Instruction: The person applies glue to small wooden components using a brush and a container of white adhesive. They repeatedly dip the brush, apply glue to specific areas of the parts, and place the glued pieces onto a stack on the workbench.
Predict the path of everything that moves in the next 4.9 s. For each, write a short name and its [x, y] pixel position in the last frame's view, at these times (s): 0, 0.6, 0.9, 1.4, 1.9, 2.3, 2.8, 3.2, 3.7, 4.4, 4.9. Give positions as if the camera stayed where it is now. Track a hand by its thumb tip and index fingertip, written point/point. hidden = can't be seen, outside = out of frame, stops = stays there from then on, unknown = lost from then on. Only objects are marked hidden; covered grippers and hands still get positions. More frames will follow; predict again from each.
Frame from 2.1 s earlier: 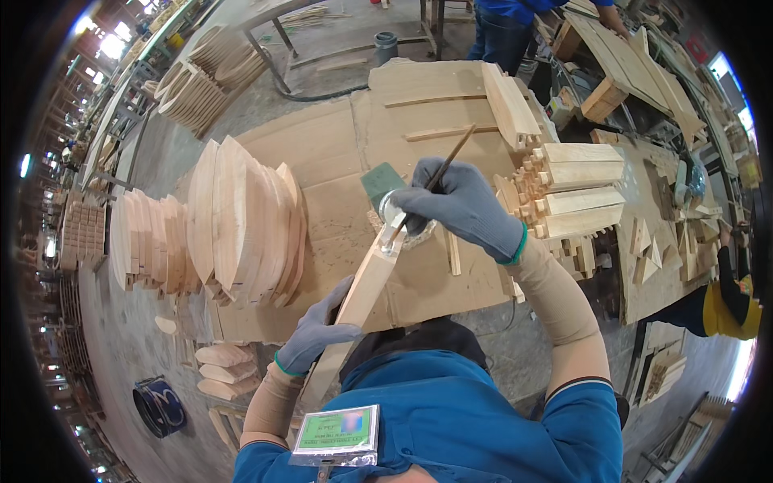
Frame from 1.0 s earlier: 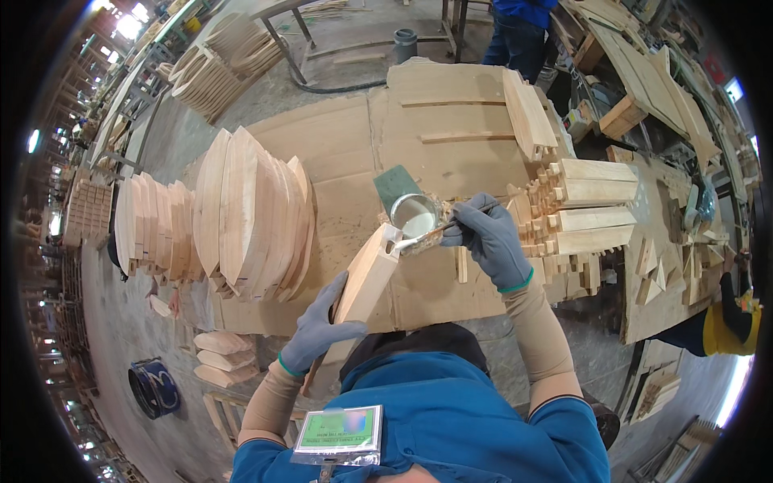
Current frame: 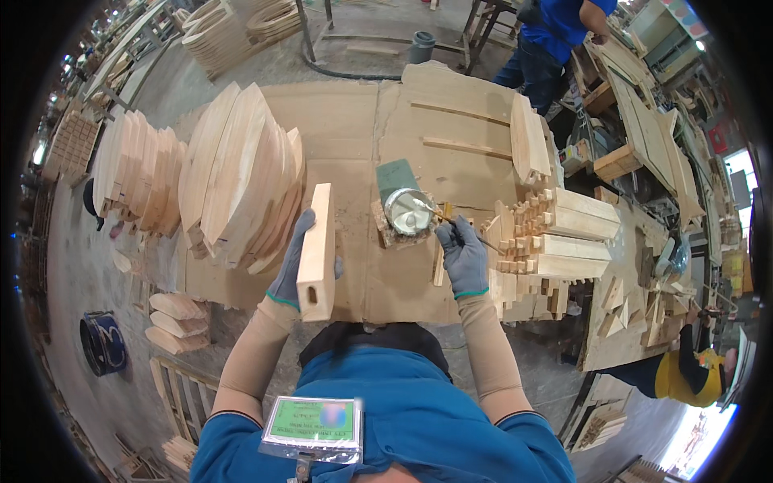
thin glue brush: [457, 226] [448, 229] [420, 281] [421, 280] [419, 278] [417, 293] [405, 308] [409, 331] [417, 338] [476, 233] [541, 239]
curved wooden piece with slots: [318, 248] [343, 239] [351, 240] [348, 247] [345, 246] [350, 243] [359, 236] [358, 229] [346, 222] [385, 212] [495, 140]
left hand: [309, 211]/[336, 223] [328, 200]/[351, 216] [335, 201]/[365, 219] [334, 204]/[364, 219] [328, 204]/[357, 220] [329, 203]/[367, 210] [333, 202]/[350, 207] [333, 197]/[345, 200] [311, 189]/[347, 192] [367, 180]/[363, 162] [361, 182]/[354, 164]
right hand: [462, 222]/[458, 220] [452, 233]/[453, 233] [428, 278]/[436, 278] [424, 288]/[435, 282] [410, 284]/[421, 278] [377, 307]/[386, 288] [364, 316]/[377, 304] [370, 322]/[388, 321] [399, 334]/[413, 343] [462, 225]/[448, 201] [488, 133]/[502, 132]

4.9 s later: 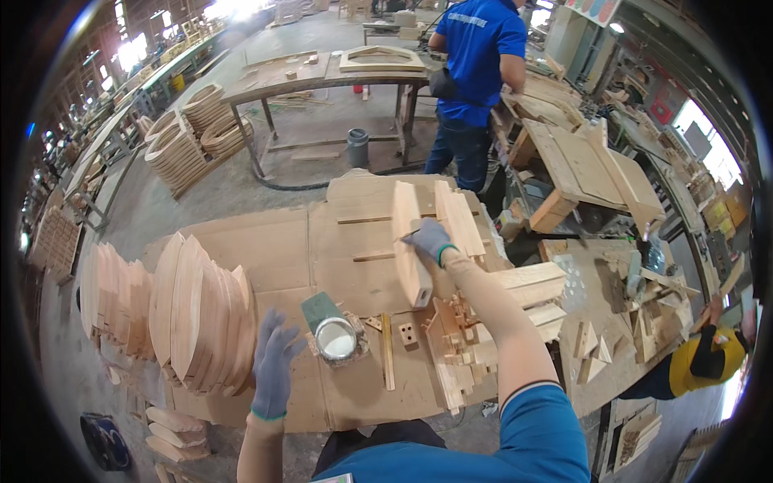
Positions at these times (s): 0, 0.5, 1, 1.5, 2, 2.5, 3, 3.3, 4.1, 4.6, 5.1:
thin glue brush: [443, 347] [503, 329] [548, 313] [542, 418] [479, 409] [373, 434] [363, 445] [377, 445] [349, 407] [387, 354] [374, 352]
curved wooden piece with slots: [409, 242] [439, 226] [431, 228] stops
pair of wooden rails with tenons: [525, 277] [525, 277] [525, 277] [522, 280] [448, 323] [309, 391] [317, 440] [328, 440] [314, 388] [253, 406] [262, 417]
left hand: [275, 331]/[273, 310] [261, 418]/[257, 412] [421, 381]/[416, 356] [519, 306]/[521, 263] [421, 315]/[472, 310] [313, 403]/[331, 368] [326, 463]/[337, 416] [335, 465]/[346, 413] [343, 424]/[286, 383] [275, 443]/[238, 407] [279, 453]/[244, 419]
right hand: [400, 239]/[416, 230] [432, 213]/[435, 213] [546, 271]/[548, 251] [534, 409]/[543, 394] [454, 388]/[463, 351] [336, 422]/[356, 373] [311, 444]/[317, 383] [320, 443]/[330, 389] [302, 396]/[320, 357] [381, 354]/[378, 353] [358, 350]/[358, 350]

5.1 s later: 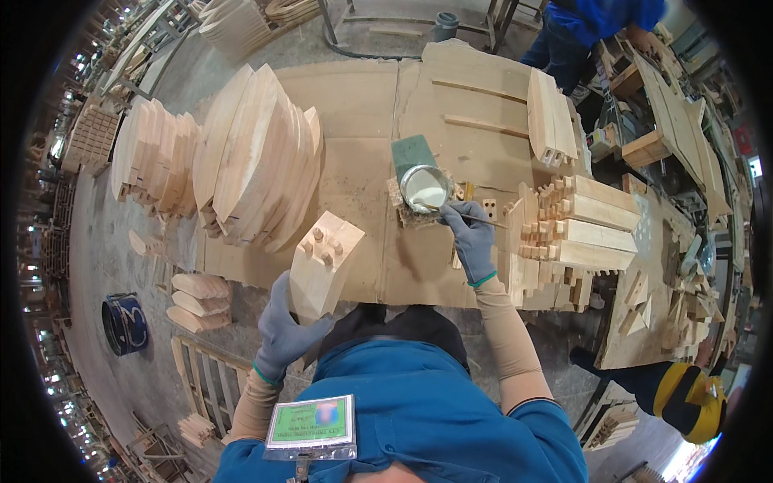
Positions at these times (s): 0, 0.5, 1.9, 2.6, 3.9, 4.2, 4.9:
thin glue brush: [465, 216] [471, 239] [446, 281] [473, 276] [488, 216] [472, 208] [485, 201]
pair of wooden rails with tenons: [321, 268] [350, 255] [356, 264] [355, 248] [315, 213] [309, 248] [297, 242]
left hand: [326, 319]/[294, 270] [345, 306]/[319, 252] [352, 319]/[319, 258] [352, 300]/[316, 243] [329, 243]/[307, 194] [317, 288]/[290, 236] [312, 262]/[323, 219]
right hand: [448, 209]/[448, 209] [468, 235]/[471, 236] [422, 291]/[440, 293] [465, 273]/[471, 270] [477, 211]/[474, 205] [456, 207]/[457, 205] [496, 189]/[490, 196]

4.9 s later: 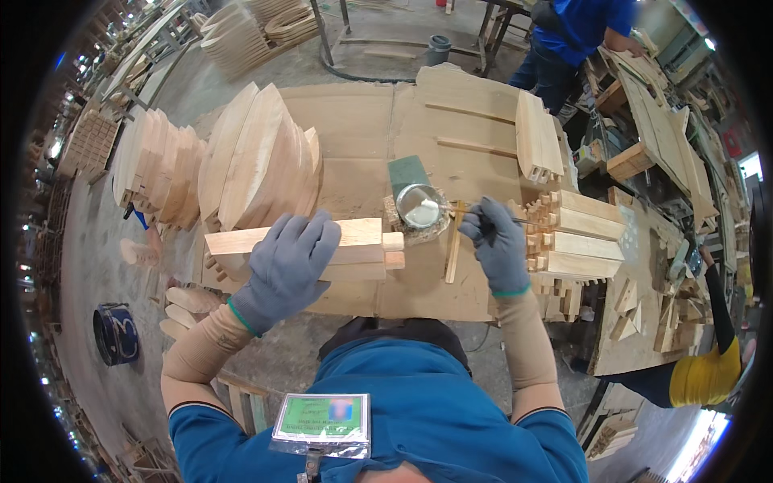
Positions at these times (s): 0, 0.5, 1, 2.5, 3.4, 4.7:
thin glue brush: [478, 216] [479, 255] [471, 294] [490, 304] [433, 312] [425, 324]
pair of wooden rails with tenons: [304, 250] [295, 267] [288, 270] [309, 337] [319, 296] [315, 270]
left hand: [317, 271]/[330, 229] [312, 283]/[328, 242] [304, 285]/[322, 246] [298, 356]/[345, 318] [288, 308]/[356, 276] [320, 310]/[336, 238]
right hand: [488, 204]/[483, 211] [476, 248]/[482, 254] [475, 297]/[491, 291] [475, 319]/[489, 307] [415, 318]/[434, 315] [414, 326]/[429, 330]

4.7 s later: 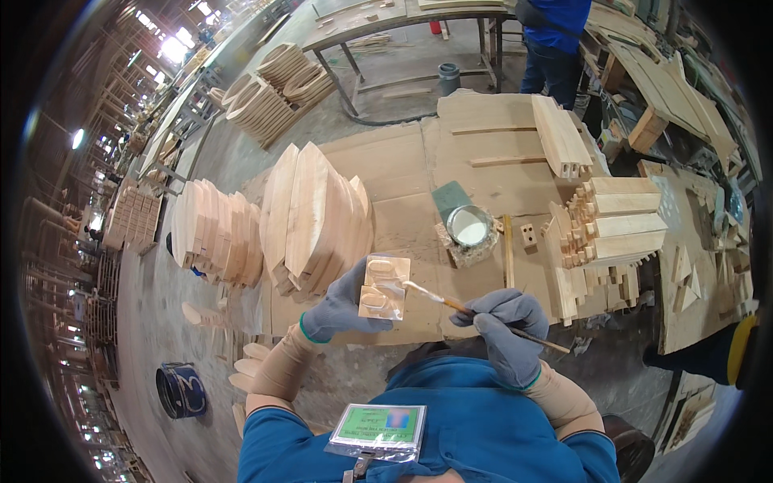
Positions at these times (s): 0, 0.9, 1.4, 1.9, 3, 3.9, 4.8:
thin glue brush: [486, 318] [453, 313] [527, 230] [637, 242] [437, 250] [398, 291] [505, 232]
pair of wooden rails with tenons: [383, 290] [371, 308] [392, 225] [518, 134] [531, 140] stops
curved wooden piece with slots: [307, 209] [307, 209] [307, 209] [307, 209] [307, 209] [349, 244] [374, 302]
left hand: [392, 328]/[397, 264] [379, 335]/[385, 277] [408, 258]/[412, 196] [528, 146]/[535, 145] [351, 289]/[292, 282] [309, 243]/[361, 215] [371, 341]/[377, 312]
right hand: [476, 322]/[490, 322] [428, 324]/[443, 322] [518, 238]/[527, 238] [638, 248]/[636, 236] [423, 257]/[435, 209] [370, 297]/[395, 259] [508, 227]/[505, 228]

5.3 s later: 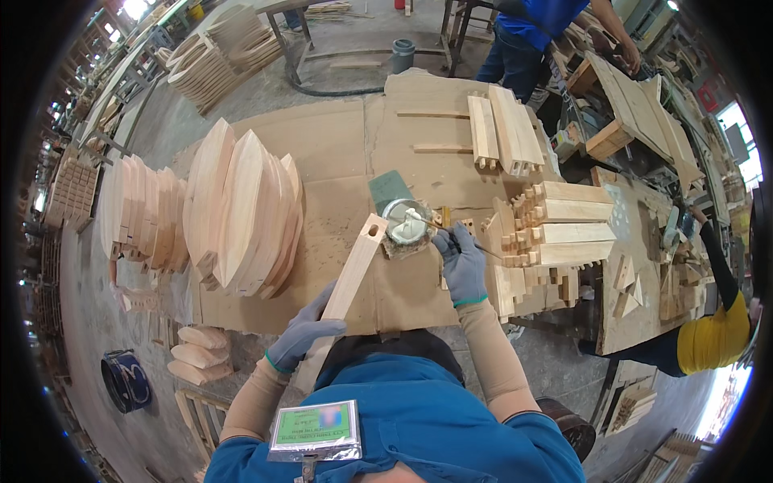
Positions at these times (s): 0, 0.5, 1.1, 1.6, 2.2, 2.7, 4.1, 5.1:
thin glue brush: [455, 235] [450, 256] [446, 265] [446, 225] [444, 206] [438, 253] [458, 230] [395, 273]
curved wooden piece with slots: [344, 293] [358, 296] [349, 301] [344, 304] [342, 305] [331, 301] [307, 262] [343, 250]
left hand: [345, 329]/[344, 284] [355, 338]/[352, 284] [350, 347]/[345, 288] [345, 351]/[337, 289] [340, 355]/[328, 292] [330, 347]/[333, 291] [288, 244]/[324, 252] [323, 213]/[362, 215]
right hand: [462, 228]/[455, 228] [458, 250]/[458, 258] [456, 255]/[458, 265] [435, 212]/[442, 220] [413, 211]/[429, 219] [437, 249]/[441, 252] [460, 222]/[455, 222] [415, 270]/[421, 270]

